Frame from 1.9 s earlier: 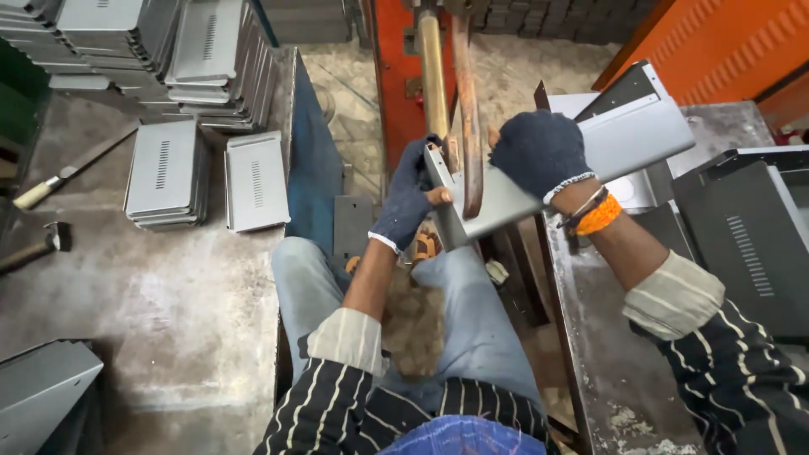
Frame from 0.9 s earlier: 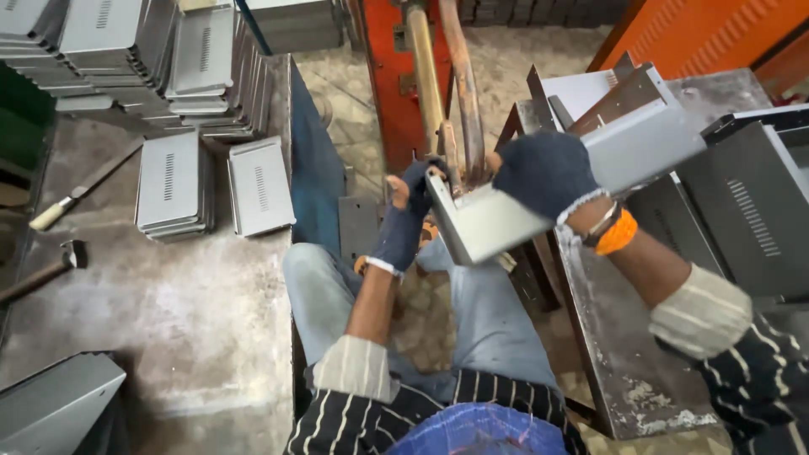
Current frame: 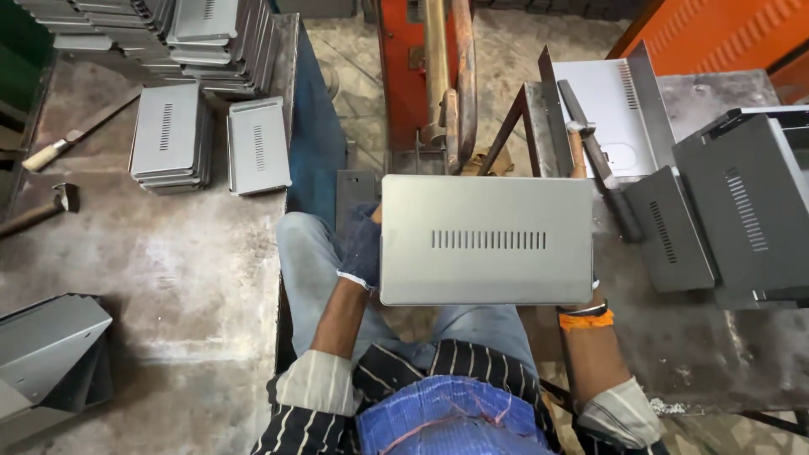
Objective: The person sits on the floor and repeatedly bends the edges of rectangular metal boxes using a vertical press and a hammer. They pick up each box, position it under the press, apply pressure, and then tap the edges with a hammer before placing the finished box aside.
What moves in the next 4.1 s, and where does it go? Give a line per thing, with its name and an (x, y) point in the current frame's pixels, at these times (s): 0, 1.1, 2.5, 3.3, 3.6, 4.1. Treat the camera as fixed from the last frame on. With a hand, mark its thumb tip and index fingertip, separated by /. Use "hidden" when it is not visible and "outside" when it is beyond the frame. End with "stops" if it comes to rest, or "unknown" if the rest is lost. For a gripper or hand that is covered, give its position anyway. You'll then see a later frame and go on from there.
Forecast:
grey vented sheet-metal box: (487, 240) (351, 83) (349, 108) (350, 100) (349, 100) (359, 94)
left hand: (389, 198)/(403, 219) (414, 105)/(398, 108) (418, 115)/(405, 117) (420, 114)/(413, 117) (421, 117)/(413, 117) (428, 98)/(415, 104)
right hand: (534, 202)/(535, 197) (458, 176)/(475, 123) (463, 174)/(473, 119) (462, 175)/(477, 123) (461, 178)/(477, 128) (487, 135)/(485, 111)

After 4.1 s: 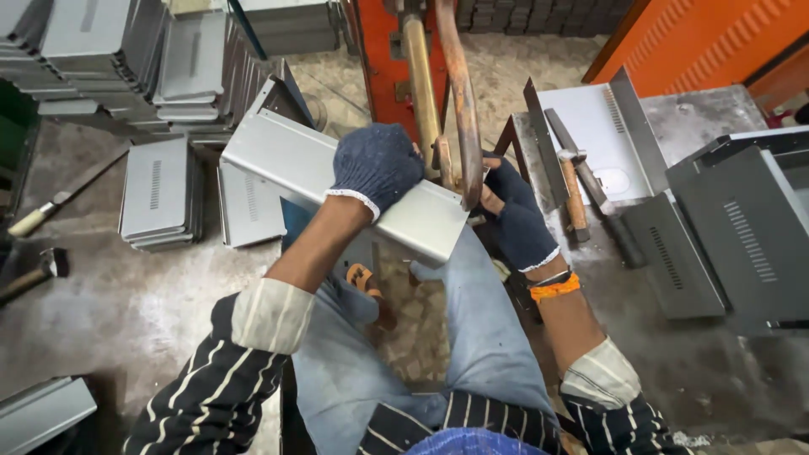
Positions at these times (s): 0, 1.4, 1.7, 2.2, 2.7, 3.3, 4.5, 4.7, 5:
grey vented sheet-metal box: (344, 174) (358, 262) (411, 357) outside outside (808, 189) stops
flat file with black handle: (594, 187) (594, 187) (594, 187) (594, 187) (594, 187) (594, 187) (574, 193) (513, 207) (465, 229)
left hand: (416, 152)/(402, 157) (414, 194)/(399, 196) (440, 247)/(419, 255) (626, 323)/(580, 344) (712, 360)/(770, 332) (650, 289)/(642, 276) (415, 234)/(407, 212) (415, 169)/(413, 147) (436, 150)/(449, 128)
right hand: (479, 188)/(474, 161) (475, 248)/(492, 191) (517, 282)/(501, 219) (623, 220)/(609, 240) (648, 204)/(649, 208) (638, 211)/(647, 197) (563, 268)/(576, 251) (524, 302)/(531, 268) (486, 334)/(496, 292)

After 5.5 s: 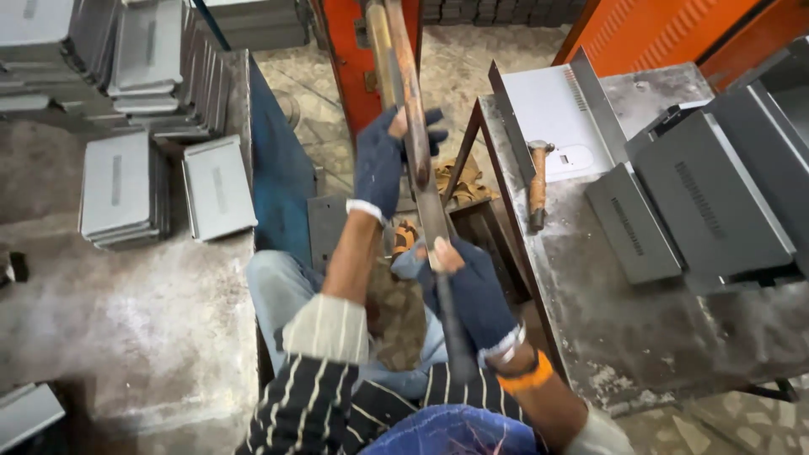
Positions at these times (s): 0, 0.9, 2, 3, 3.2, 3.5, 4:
flat file with black handle: (431, 221) (426, 200) (422, 179) (400, 201) (378, 220) (462, 188) (412, 218)
left hand: (399, 114)/(418, 101) (398, 94)/(416, 90) (347, 81)/(380, 85) (311, 158)/(324, 159) (277, 205)/(303, 216) (393, 204)/(405, 221) (322, 205)/(335, 220)
right hand: (443, 251)/(426, 266) (442, 214)/(421, 234) (453, 255)/(449, 206) (487, 242)/(457, 199) (482, 250)/(456, 212) (584, 176)/(569, 158) (508, 241)/(506, 226)

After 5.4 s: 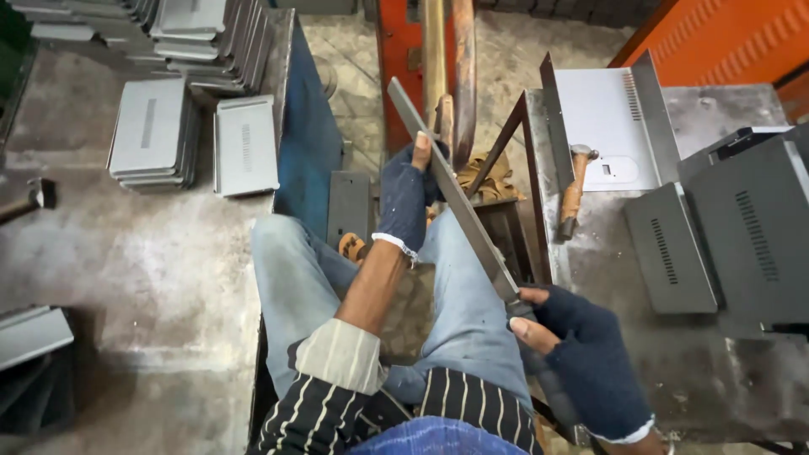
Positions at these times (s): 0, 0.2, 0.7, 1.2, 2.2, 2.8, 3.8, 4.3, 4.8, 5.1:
flat file with black handle: (480, 240) (477, 244) (465, 238) (462, 200) (470, 169) (511, 191) (449, 204) (461, 216) (461, 253) (460, 229)
left hand: (420, 136)/(442, 157) (428, 137)/(449, 159) (418, 115)/(439, 142) (418, 94)/(439, 110) (385, 212)/(387, 201) (428, 228)/(428, 216) (424, 97)/(430, 119) (446, 104)/(466, 101) (443, 143)/(471, 151) (449, 104)/(479, 108)
right hand: (519, 328)/(520, 300) (512, 332)/(518, 306) (488, 308)/(494, 287) (499, 299)/(510, 266) (563, 134)/(545, 105) (641, 131)/(632, 112) (477, 312)/(470, 279) (469, 286)/(456, 264) (465, 286)/(438, 294) (462, 252)/(436, 258)

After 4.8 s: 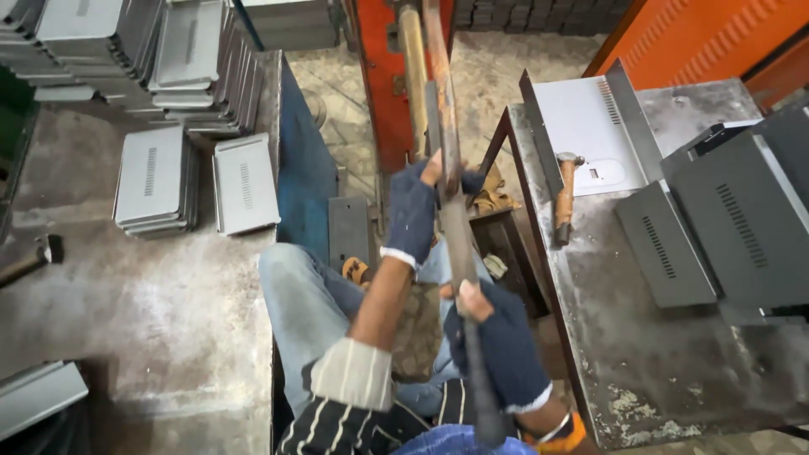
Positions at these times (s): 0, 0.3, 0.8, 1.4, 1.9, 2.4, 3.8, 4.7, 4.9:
flat file with black handle: (461, 259) (476, 241) (493, 239) (651, 177) (646, 205) (633, 196) (593, 148) (519, 198) (519, 198)
ball-peen hammer with wooden handle: (565, 197) (565, 197) (565, 197) (565, 197) (565, 197) (565, 197) (610, 165) (574, 180) (574, 180)
large bent sheet-metal panel with holes: (38, 396) (38, 396) (38, 396) hidden hidden hidden hidden outside outside
left hand: (436, 158)/(462, 163) (438, 122)/(466, 124) (439, 127)/(465, 127) (420, 161)/(419, 146) (495, 240)/(500, 249) (491, 236)/(499, 241) (481, 245)/(490, 253) outside (6, 423)/outside
right hand: (468, 289)/(443, 299) (463, 257)/(438, 266) (463, 251)/(454, 271) (546, 262)/(524, 262) (605, 244)/(603, 256) (594, 246)/(598, 248) (564, 196)/(581, 181) (369, 305)/(369, 299) (368, 308)/(368, 300)

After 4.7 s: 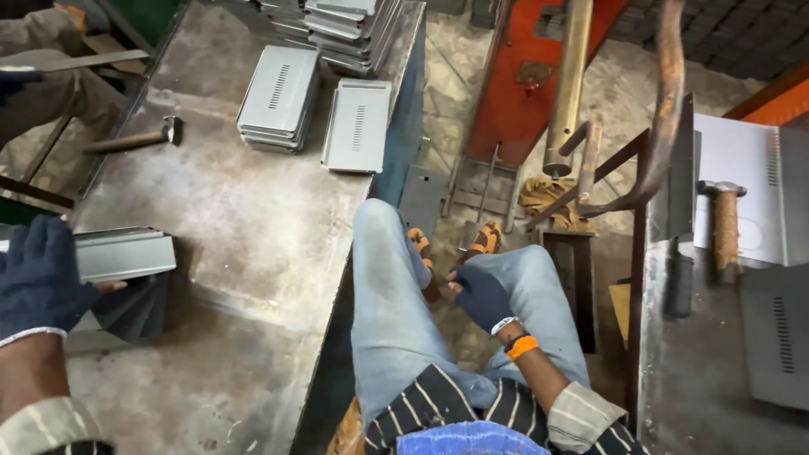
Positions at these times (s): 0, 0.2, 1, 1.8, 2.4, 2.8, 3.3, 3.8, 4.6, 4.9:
large bent sheet-metal panel with holes: (82, 259) (83, 260) (297, 174) outside outside (719, 217) (691, 201) (639, 159) (644, 152) (654, 169)
small vented metal end plate: (358, 126) (358, 126) (358, 126) (358, 126) (358, 126) (358, 126) (358, 126) (358, 126) (386, 119) (416, 208)
left hand: (118, 285)/(59, 237) (130, 287)/(57, 240) (283, 194)/(200, 128) (599, 324)/(559, 291) (574, 250)/(563, 255) (502, 256)/(509, 255) (547, 295)/(546, 275) (413, 169)/(400, 156) (376, 140)/(388, 133) (425, 205)/(444, 228)
right hand: (452, 285)/(453, 278) (450, 287)/(451, 279) (423, 288)/(417, 276) (566, 318)/(566, 290) (726, 271)/(693, 245) (784, 254)/(737, 224) (579, 272)/(559, 256) (595, 247)/(562, 232) (539, 267)/(555, 244) (581, 248)/(553, 237)

